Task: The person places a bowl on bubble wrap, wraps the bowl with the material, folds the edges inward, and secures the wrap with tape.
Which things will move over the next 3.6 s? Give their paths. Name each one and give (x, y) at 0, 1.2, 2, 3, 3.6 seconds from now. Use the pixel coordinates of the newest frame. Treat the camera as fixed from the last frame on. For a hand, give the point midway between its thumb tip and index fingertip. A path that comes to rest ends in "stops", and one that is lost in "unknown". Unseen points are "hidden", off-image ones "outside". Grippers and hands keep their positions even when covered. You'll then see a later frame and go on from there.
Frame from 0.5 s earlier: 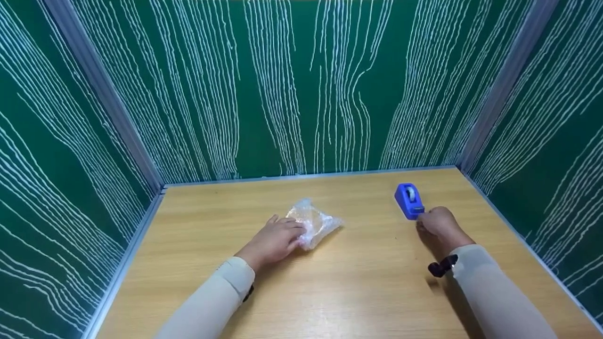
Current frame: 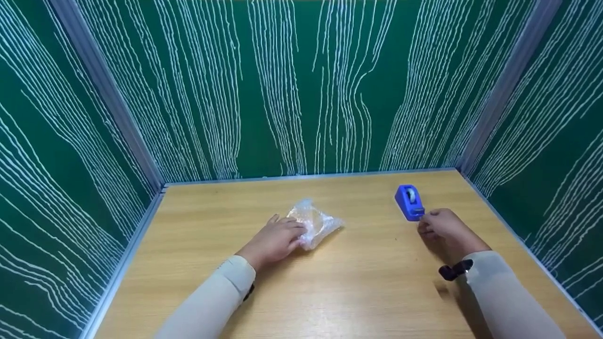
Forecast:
piece of clear tape: (421, 219) (307, 219) (308, 222) (312, 220) (313, 220)
right hand: (432, 219) (322, 219) (326, 219) (330, 211) (330, 210)

